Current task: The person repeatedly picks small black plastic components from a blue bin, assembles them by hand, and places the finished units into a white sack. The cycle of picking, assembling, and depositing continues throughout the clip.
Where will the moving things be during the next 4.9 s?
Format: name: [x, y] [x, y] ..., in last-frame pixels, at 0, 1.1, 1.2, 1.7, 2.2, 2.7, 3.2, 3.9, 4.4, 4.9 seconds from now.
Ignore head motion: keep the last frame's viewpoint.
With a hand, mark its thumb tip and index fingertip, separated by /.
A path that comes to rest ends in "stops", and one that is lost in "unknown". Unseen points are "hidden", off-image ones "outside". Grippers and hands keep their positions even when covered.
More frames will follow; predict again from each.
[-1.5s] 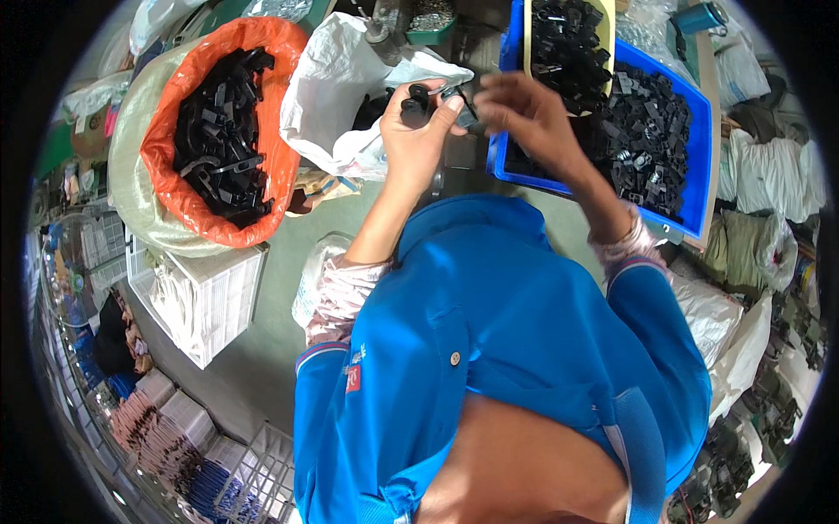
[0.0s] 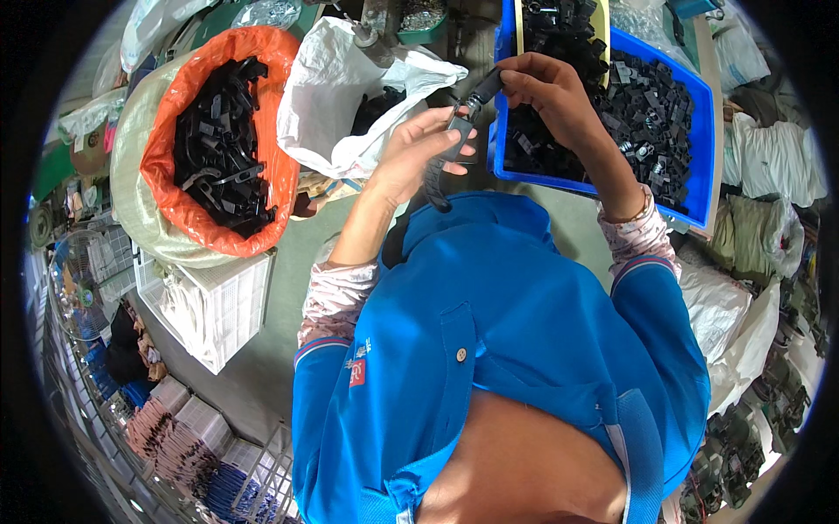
black curved plastic handle: [442, 157] [456, 112] [459, 112] [416, 81] [362, 76] [339, 48] [351, 35] [367, 29] hidden hidden
black plastic bracket: hidden hidden [600, 67] [513, 60] [410, 50] [380, 30] [388, 20] [394, 8] hidden hidden
left hand: [453, 131]/[464, 114] [471, 121]/[459, 124] [473, 114]/[462, 118] [431, 95]/[412, 100] [371, 88]/[356, 91] [344, 59]/[346, 31] [351, 45]/[343, 32] [357, 54]/[352, 37] [202, 133]/[187, 129] [226, 126]/[231, 108]
right hand: [506, 75]/[496, 68] [601, 66]/[605, 58] [599, 63]/[613, 62] [533, 57]/[522, 42] [416, 57]/[412, 41] [381, 40]/[377, 25] [393, 33]/[394, 23] [464, 27]/[460, 17] [438, 12]/[436, 8] [357, 23]/[363, 23]

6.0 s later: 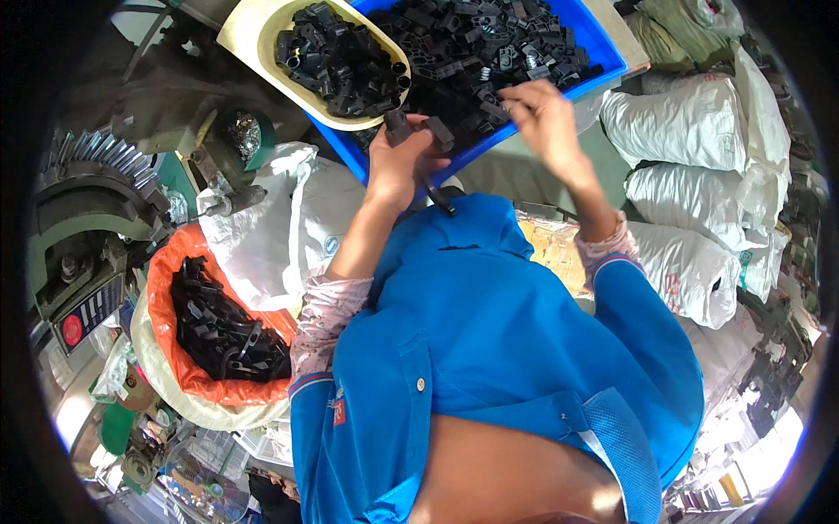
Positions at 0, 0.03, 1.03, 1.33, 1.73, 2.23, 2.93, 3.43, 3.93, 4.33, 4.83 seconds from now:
black curved plastic handle: [417, 162] [418, 163] [432, 140] [422, 141] [418, 145] [421, 162] [380, 185] [326, 194] [283, 227] [276, 222] [304, 233]
small black plastic slider: [439, 132] [441, 133] [455, 135] [445, 131] [441, 140] [442, 153] [389, 159] [351, 172] [306, 195] [302, 178] [295, 155]
small metal spring: hidden hidden [463, 103] [449, 100] [441, 117] [443, 128] [436, 104] [343, 167] [288, 191] [293, 197] [289, 174]
left hand: [427, 132]/[424, 120] [429, 132]/[427, 119] [454, 113]/[456, 110] [441, 114]/[445, 114] [436, 119]/[441, 120] [435, 131]/[438, 128] [369, 148]/[374, 146] [362, 178]/[338, 163] [305, 199]/[287, 195] [294, 201]/[292, 203] [287, 225]/[290, 199]
right hand: [508, 106]/[503, 92] [513, 103]/[508, 91] [475, 106]/[459, 94] [456, 88]/[455, 76] [442, 109]/[437, 114] [450, 124]/[442, 119] [438, 96]/[429, 92] [356, 156]/[343, 154] [315, 180]/[301, 164] [312, 174]/[300, 166] [300, 141]/[294, 141]

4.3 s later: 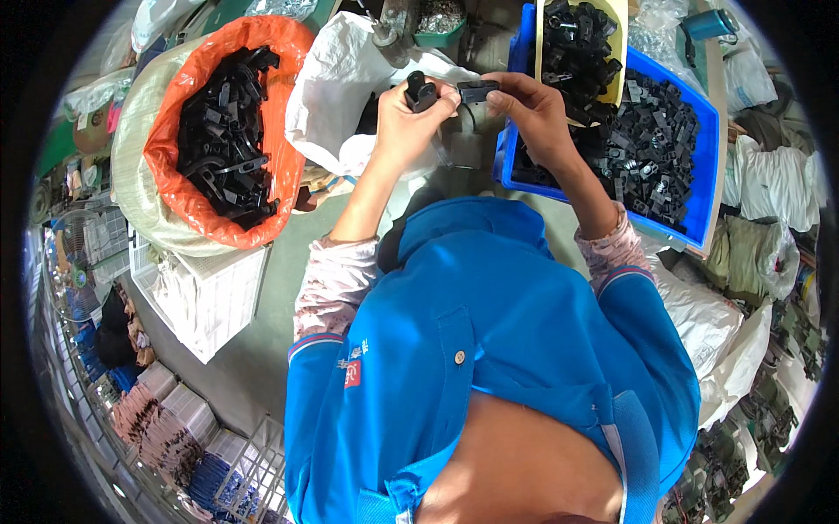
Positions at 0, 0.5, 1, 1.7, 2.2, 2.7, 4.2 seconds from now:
black curved plastic handle: [419, 94] [429, 126] [450, 146] [474, 136] [467, 100] [409, 73] [369, 35]
small black plastic slider: [477, 90] [500, 73] [495, 83] [504, 99] hidden hidden hidden
small metal spring: [455, 93] [479, 77] [481, 100] hidden hidden hidden hidden
black plastic bracket: hidden hidden hidden hidden hidden [487, 42] [407, 23]
left hand: [454, 97]/[448, 96] [428, 106]/[445, 93] [465, 137]/[472, 111] [489, 128]/[494, 109] [477, 114]/[464, 111] [419, 91]/[401, 90] [356, 49]/[360, 33]
right hand: [492, 97]/[482, 82] [521, 71]/[508, 64] [516, 78]/[503, 72] [509, 100]/[504, 97] [542, 75]/[546, 62] [508, 50]/[505, 40] [423, 31]/[420, 21]

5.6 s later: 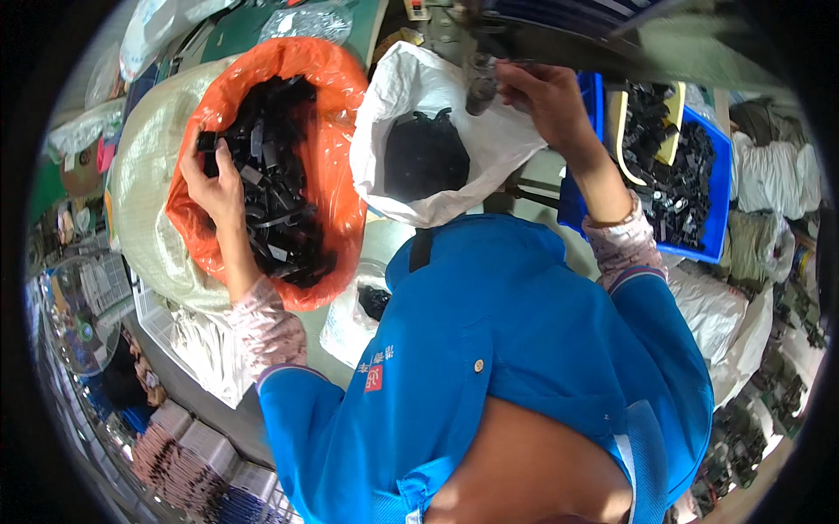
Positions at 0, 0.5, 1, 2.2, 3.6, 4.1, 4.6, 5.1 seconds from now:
black curved plastic handle: [208, 151] [450, 181] [462, 200] [575, 200] [534, 166] [496, 159] [482, 180] [515, 216]
small black plastic slider: hidden hidden hidden hidden [564, 171] [545, 154] [550, 147] [552, 147]
small metal spring: hidden hidden hidden hidden [560, 157] [524, 154] [530, 150] [538, 167]
left hand: [224, 144]/[205, 130] [426, 160]/[440, 133] [461, 167]/[456, 156] [589, 223]/[590, 205] [565, 174]/[555, 150] [523, 166]/[516, 160] [494, 156]/[501, 153] [528, 205]/[529, 178]
right hand: [501, 70]/[494, 68] [467, 78]/[467, 74] [470, 86]/[473, 78] [634, 213]/[631, 208] [583, 176]/[574, 147] [558, 166]/[547, 147] [569, 146]/[553, 134] [573, 138]/[554, 127]

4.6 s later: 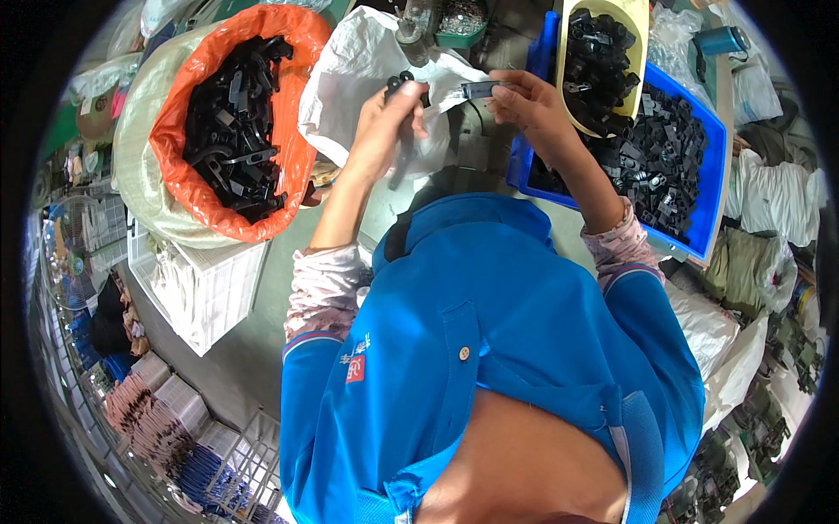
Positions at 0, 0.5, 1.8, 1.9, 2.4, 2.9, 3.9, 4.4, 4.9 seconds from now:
black curved plastic handle: [401, 115] [431, 151] [452, 127] [462, 112] [459, 99] [450, 78] [383, 51] [397, 34] [391, 27]
black plastic bracket: hidden hidden hidden hidden [586, 30] [586, 50] [429, 37] [437, 28] [435, 24]
left hand: [411, 90]/[425, 92] [442, 138]/[450, 115] [469, 125]/[464, 106] [474, 122]/[461, 104] [464, 102]/[453, 105] [456, 87]/[438, 90] [385, 64]/[382, 50] [392, 40]/[389, 25] [381, 43]/[381, 32]
right hand: [500, 87]/[488, 78] [495, 73]/[481, 66] [478, 101]/[475, 106] [484, 105]/[484, 110] [584, 35]/[584, 24] [607, 62]/[596, 45] [429, 50]/[424, 33] [442, 37]/[440, 23] [472, 27]/[466, 19]

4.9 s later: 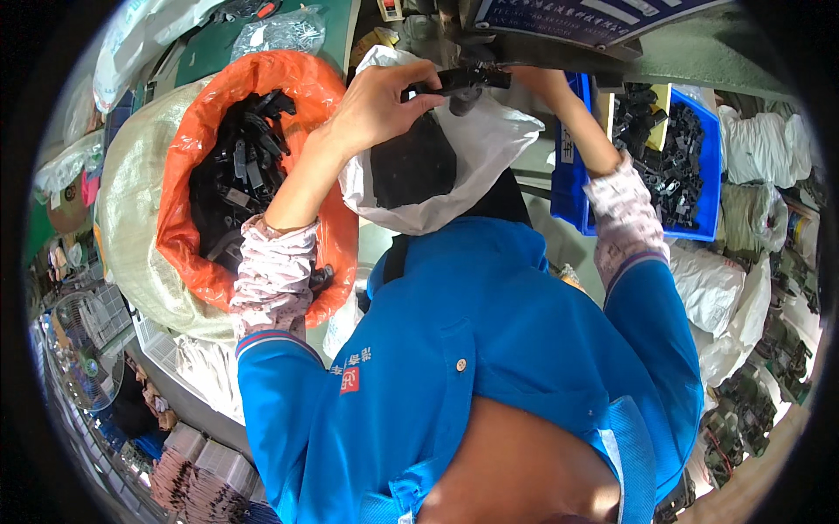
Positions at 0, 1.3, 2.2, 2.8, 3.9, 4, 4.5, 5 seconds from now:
black curved plastic handle: hidden [187, 201] [599, 190] [620, 211] [595, 199] [595, 194] [592, 189] [581, 191]
small black plastic slider: hidden hidden hidden hidden [615, 206] [615, 205] [613, 192] [601, 190]
small metal spring: hidden hidden hidden hidden [626, 192] [623, 192] [638, 188] [605, 177]
left hand: [435, 103]/[429, 87] [198, 193]/[182, 189] [615, 205]/[615, 192] [638, 212]/[638, 196] [621, 189]/[614, 176] [619, 190]/[611, 176] [613, 203]/[611, 183] [601, 198]/[600, 171]
right hand: [500, 64]/[489, 53] [474, 74]/[466, 65] [653, 213]/[658, 208] [673, 188]/[678, 183] [638, 199]/[629, 190] [632, 194]/[625, 186] [647, 191]/[643, 178] [613, 185]/[606, 173]

